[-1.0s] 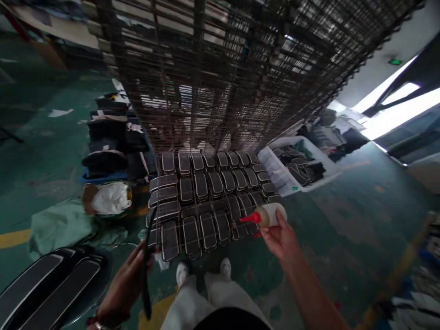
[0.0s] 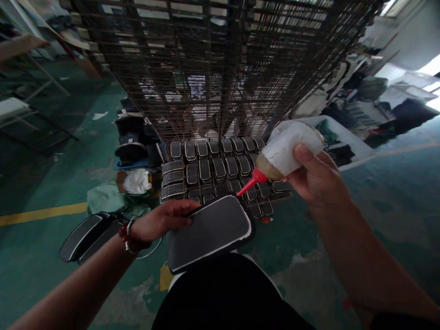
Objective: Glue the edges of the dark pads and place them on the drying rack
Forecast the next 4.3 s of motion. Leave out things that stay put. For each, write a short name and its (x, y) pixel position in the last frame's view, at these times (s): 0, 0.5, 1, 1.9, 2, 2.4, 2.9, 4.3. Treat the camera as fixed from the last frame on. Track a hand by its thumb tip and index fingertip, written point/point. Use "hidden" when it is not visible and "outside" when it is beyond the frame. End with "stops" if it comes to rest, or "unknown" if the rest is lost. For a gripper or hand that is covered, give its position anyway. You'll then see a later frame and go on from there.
glue bottle with red nozzle: (285, 151) (269, 159) (269, 162) (276, 163) (275, 164) (264, 176) (253, 190) (257, 182)
dark pad with white edging: (210, 232) (198, 234) (196, 231) (197, 218) (197, 218) (196, 218) (194, 213) (190, 190)
left hand: (195, 225)/(209, 212) (186, 225)/(200, 217) (184, 222)/(197, 210) (186, 212)/(190, 201) (185, 212)/(189, 200) (187, 210)/(189, 200) (185, 205)/(184, 195) (178, 196)/(173, 191)
right hand: (300, 144)/(289, 145) (275, 154)/(272, 153) (275, 155)/(273, 154) (284, 156)/(282, 155) (282, 158)/(280, 156) (272, 169)/(270, 168) (258, 186)/(258, 184) (263, 180)/(263, 174)

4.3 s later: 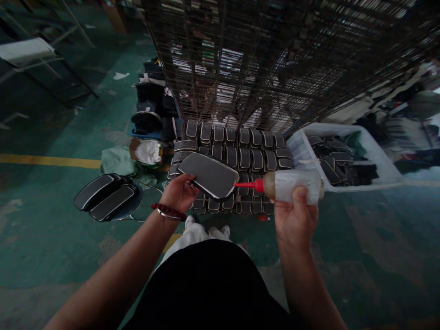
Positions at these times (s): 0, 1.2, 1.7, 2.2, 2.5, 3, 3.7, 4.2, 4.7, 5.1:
glue bottle with red nozzle: (290, 186) (311, 179) (261, 203) (246, 197) (261, 190) (289, 187) (326, 168) (320, 173) (311, 178) (293, 185)
dark pad with white edging: (208, 175) (195, 172) (218, 168) (225, 174) (230, 177) (223, 186) (221, 199) (219, 198) stops
left hand: (195, 178)/(191, 172) (191, 182)/(184, 178) (219, 179)/(213, 179) unknown
right hand: (300, 186)/(299, 179) (335, 177)/(314, 171) (278, 198)/(267, 192) (258, 192)/(252, 189) (272, 182)/(264, 179) (304, 175)/(289, 171) (343, 165)/(336, 160) (337, 168)/(329, 165) (325, 175)/(318, 172) (304, 182)/(301, 179)

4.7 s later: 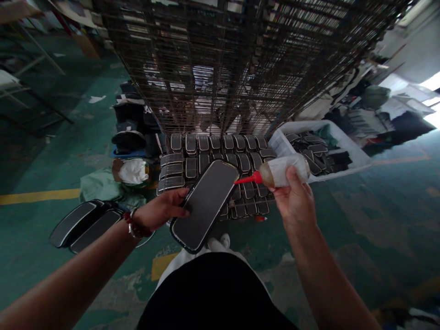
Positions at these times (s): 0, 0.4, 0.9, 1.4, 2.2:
glue bottle with red nozzle: (282, 171) (269, 180) (256, 190) (252, 198) (249, 167)
dark pad with white edging: (205, 204) (204, 202) (202, 198) (198, 191) (210, 196)
left hand: (191, 218)/(202, 200) (192, 213)/(201, 197) (190, 207)/(199, 193) (189, 199)/(196, 187) (206, 208)/(208, 195)
right hand: (291, 166)/(287, 164) (276, 175)/(274, 173) (261, 188)/(261, 184) (256, 199)/(258, 187) (253, 164)/(256, 160)

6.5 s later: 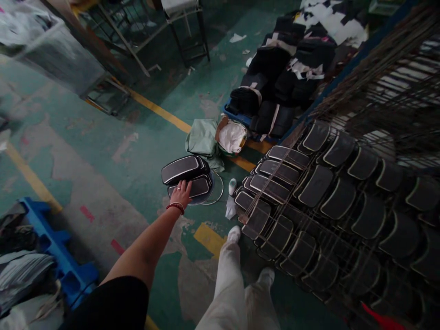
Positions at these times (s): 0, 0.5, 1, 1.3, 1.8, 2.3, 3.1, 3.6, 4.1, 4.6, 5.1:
dark pad with white edging: (190, 189) (192, 193) outside hidden hidden hidden hidden hidden hidden hidden hidden
left hand: (189, 199)/(190, 182) (194, 205)/(188, 186) outside unknown

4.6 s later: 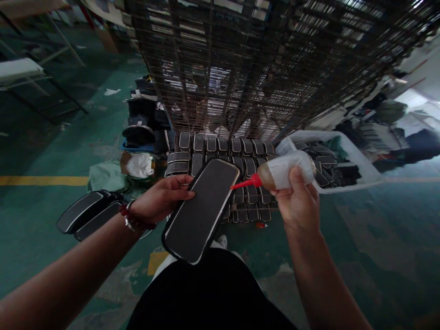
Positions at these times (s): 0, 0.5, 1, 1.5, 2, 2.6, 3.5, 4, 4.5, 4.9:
glue bottle with red nozzle: (284, 171) (268, 186) (257, 196) (259, 193) (273, 186) (270, 193) (365, 131) (280, 175) (232, 200) (243, 204)
dark pad with white edging: (201, 210) (200, 206) (196, 196) (189, 187) (193, 185) (195, 185) (188, 190) (199, 184) (214, 177) (213, 189)
left hand: (196, 197)/(197, 184) (193, 192)/(192, 181) (188, 186)/(187, 177) (177, 181)/(174, 173) (180, 189)/(174, 182) (181, 190)/(174, 183) (185, 195)/(180, 192) unknown
right hand: (296, 167)/(289, 166) (278, 183)/(273, 181) (264, 194)/(262, 189) (268, 193)/(264, 188) (282, 186)/(281, 174) (277, 196)/(282, 177) (406, 136)/(384, 115) unknown

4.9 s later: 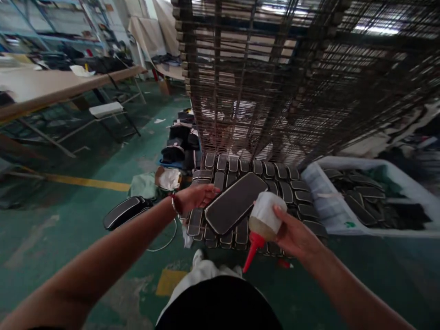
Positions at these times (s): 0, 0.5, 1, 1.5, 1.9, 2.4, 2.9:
glue bottle with red nozzle: (265, 220) (307, 191) (321, 178) (317, 184) (316, 189) (305, 199) (295, 211)
dark pad with white edging: (236, 203) (231, 199) (232, 205) (230, 207) (232, 210) (231, 214) (228, 216)
left hand: (215, 189)/(219, 192) (224, 203)/(231, 192) (223, 209)/(231, 199) (222, 208)/(231, 199) (225, 210)/(232, 200) stops
right hand: (273, 206)/(263, 203) (320, 183)/(309, 181) (331, 176)/(330, 173) (328, 179)/(325, 178) (328, 185)/(325, 183) (316, 196)/(311, 194) (303, 214)/(302, 200)

